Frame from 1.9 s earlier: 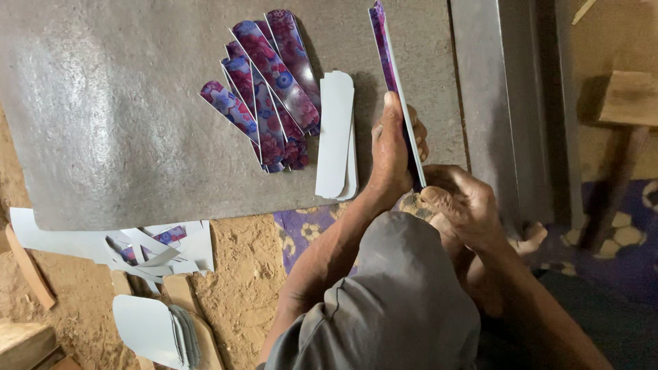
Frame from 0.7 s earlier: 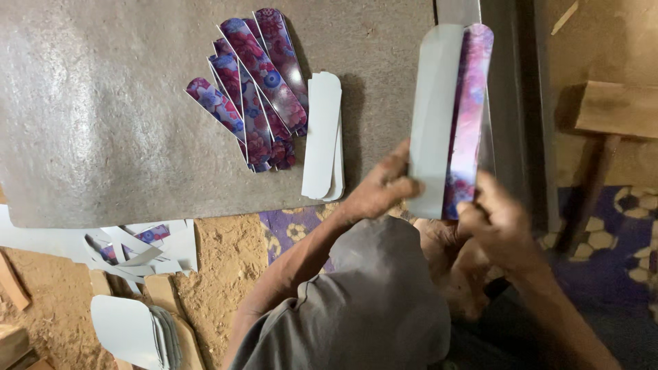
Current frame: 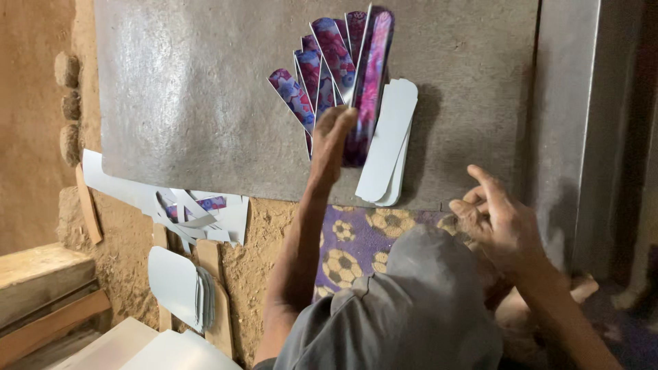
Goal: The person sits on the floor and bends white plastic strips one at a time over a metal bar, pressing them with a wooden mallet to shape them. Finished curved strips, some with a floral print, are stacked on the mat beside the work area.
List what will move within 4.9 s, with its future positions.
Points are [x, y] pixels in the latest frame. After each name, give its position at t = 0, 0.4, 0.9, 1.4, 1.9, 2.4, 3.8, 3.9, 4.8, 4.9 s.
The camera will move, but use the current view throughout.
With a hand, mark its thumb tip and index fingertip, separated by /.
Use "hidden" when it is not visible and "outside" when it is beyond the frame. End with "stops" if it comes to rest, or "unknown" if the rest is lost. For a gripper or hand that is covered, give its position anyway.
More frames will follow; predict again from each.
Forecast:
floral strip with white back: [358, 77] [380, 62] [351, 75] [355, 71] [359, 80] [299, 120] stops
floral strip with white back: [370, 87] [261, 125] stops
white rounded strips with floral underside: hidden hidden hidden hidden hidden hidden [653, 173] [642, 116] [479, 85] [516, 82]
left hand: [354, 112]/[355, 115] [393, 105]/[388, 73] [354, 99]/[331, 78] [344, 94]/[335, 79] [380, 91]/[374, 66] [354, 124]/[331, 103] outside outside [501, 139]/[479, 129] [525, 136]/[499, 122]
right hand: [455, 208]/[474, 170] [472, 236]/[487, 211] [500, 238]/[502, 218] [492, 233]/[496, 214] [467, 218]/[474, 199] [464, 221]/[470, 202] [579, 208]/[633, 198] [595, 228]/[656, 205] outside [649, 277]/outside

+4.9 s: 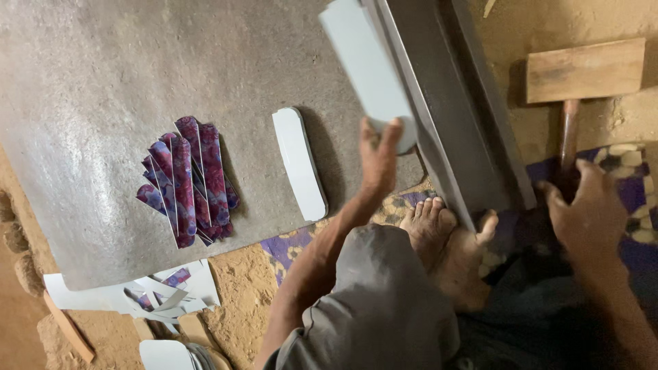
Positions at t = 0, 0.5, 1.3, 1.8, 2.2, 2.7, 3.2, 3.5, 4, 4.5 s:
white rounded strips with floral underside: [368, 74] [389, 63] [392, 60] [391, 60] [393, 57] [415, 107] [439, 154] [443, 149] [439, 155] [438, 156]
wooden mallet: [584, 72] [603, 60] hidden hidden [621, 25] [516, 94] [517, 101] [516, 103] [545, 66] hidden
left hand: [393, 116]/[376, 110] [411, 103]/[405, 95] [414, 105]/[408, 99] [411, 103]/[409, 95] [413, 104]/[413, 99] [434, 161]/[431, 152] [465, 224]/[464, 223] [433, 130]/[420, 125] [418, 101]/[422, 96] [414, 100]/[418, 91]
right hand: [552, 189]/[587, 171] [571, 195]/[583, 205] [657, 235]/[591, 230] [599, 193]/[566, 197] [607, 193]/[558, 199] [537, 195]/[555, 206] [540, 207]/[554, 228] [542, 211]/[539, 232] [549, 183]/[530, 203] [655, 207]/[601, 210]

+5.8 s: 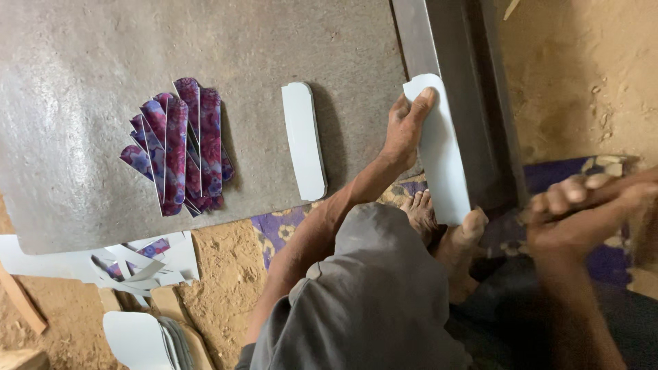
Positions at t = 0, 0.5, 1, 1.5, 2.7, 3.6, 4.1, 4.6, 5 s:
white rounded strips with floral underside: [440, 150] [439, 149] [420, 62] [420, 71] [423, 83] [434, 124] [439, 136] [443, 143] [421, 109]
wooden mallet: hidden [516, 79] [531, 67] [547, 54] hidden [520, 106] [512, 96] [504, 86] [498, 78]
left hand: [427, 93]/[430, 88] [435, 116]/[427, 110] [419, 55]/[420, 55] [416, 62]/[418, 61] [415, 65]/[418, 63] [428, 115]/[437, 117] [437, 127]/[445, 129] [439, 145]/[450, 149] [415, 110]/[403, 88]
right hand: [640, 198]/[592, 197] [520, 181]/[527, 198] outside/[622, 157] [587, 158]/[554, 162] [586, 169]/[535, 181] [580, 178]/[557, 196] [610, 166]/[554, 185] [596, 164]/[547, 189] [506, 178]/[518, 190]

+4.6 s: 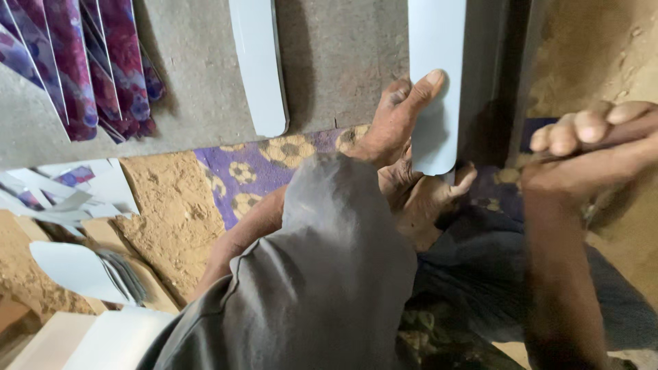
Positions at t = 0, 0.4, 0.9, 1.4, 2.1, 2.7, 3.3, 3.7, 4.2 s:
white rounded strips with floral underside: [437, 74] [420, 21] [377, 53] [374, 51] [374, 51] [372, 52] [372, 52] [367, 51] [386, 63]
wooden mallet: outside outside outside outside outside hidden hidden [577, 26] [531, 29]
left hand: [432, 77]/[443, 82] [412, 22]/outside [376, 42]/[390, 22] [433, 91]/[441, 5] [433, 87]/[441, 3] [433, 88]/[440, 3] [431, 88]/[440, 4] [430, 87]/outside outside
right hand: [603, 122]/[538, 145] [498, 127]/[505, 140] [455, 41]/[461, 37] [495, 52]/[509, 42] [521, 129]/[489, 149] [637, 190]/[582, 186] [596, 183]/[544, 190] [522, 149]/[495, 178] [459, 140]/[475, 119]

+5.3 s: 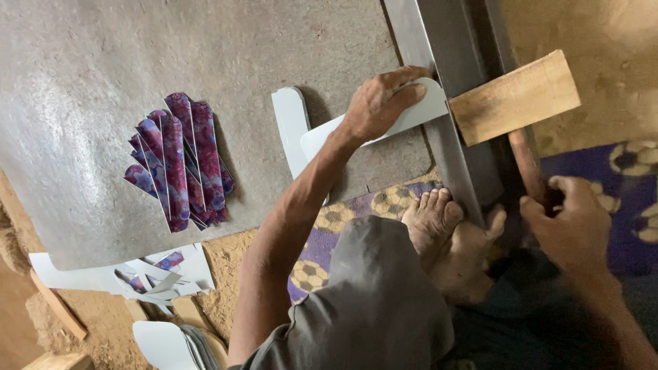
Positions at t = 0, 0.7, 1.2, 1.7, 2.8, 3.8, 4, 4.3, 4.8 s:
white rounded strips with floral underside: [375, 121] [378, 119] [379, 120] [375, 119] [364, 107] [359, 105] [381, 99] [461, 122] [371, 67]
wooden mallet: [514, 98] [515, 64] [617, 41] [541, 62] [588, 0] [519, 42] [524, 68] stops
left hand: [422, 91]/[426, 77] [426, 89]/[428, 77] [425, 89]/[426, 71] [423, 90]/[424, 76] [396, 106]/[408, 88] [380, 100]/[396, 93] [415, 156]/[417, 128] [474, 175]/[474, 158] [411, 123]/[407, 110]
right hand: [527, 201]/[558, 182] [570, 182]/[562, 190] [581, 172]/[548, 195] [597, 165]/[562, 185] [511, 150]/[527, 150] [535, 160]/[519, 184] [521, 181]/[537, 166] [496, 157]/[493, 151] [507, 172]/[541, 147]

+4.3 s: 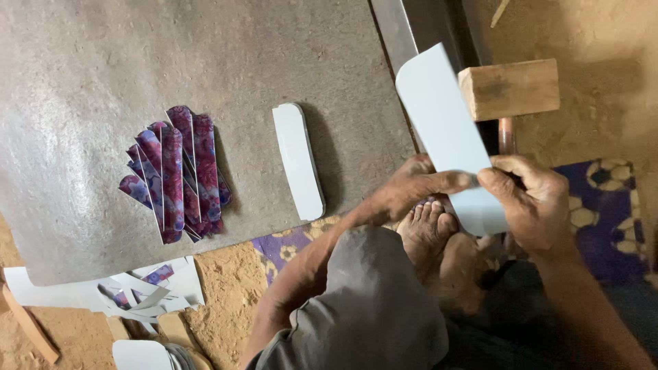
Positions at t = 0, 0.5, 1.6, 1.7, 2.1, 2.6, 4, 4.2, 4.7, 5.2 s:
white rounded strips with floral underside: [452, 139] [369, 87] [401, 69] [401, 69] [400, 69] [400, 58] [438, 139] stops
wooden mallet: [510, 89] [510, 89] [570, 78] [601, 63] [569, 76] [543, 87] [561, 81] [569, 47] [595, 55] [622, 64]
left hand: [465, 188]/[465, 174] [406, 140]/[402, 128] [418, 119]/[413, 105] [417, 118]/[413, 105] [418, 117]/[415, 104] [420, 115]/[422, 107] [411, 72]/[408, 60] [417, 76]/[419, 68] [419, 74]/[421, 62] [419, 72]/[421, 62]
right hand: [486, 171]/[482, 166] [495, 187]/[525, 164] [593, 210]/[566, 213] [618, 215]/[583, 215] [584, 192]/[544, 204] [547, 202]/[556, 216] [540, 194]/[533, 211] [548, 156]/[522, 179] outside/[653, 171] [614, 176]/[578, 181]

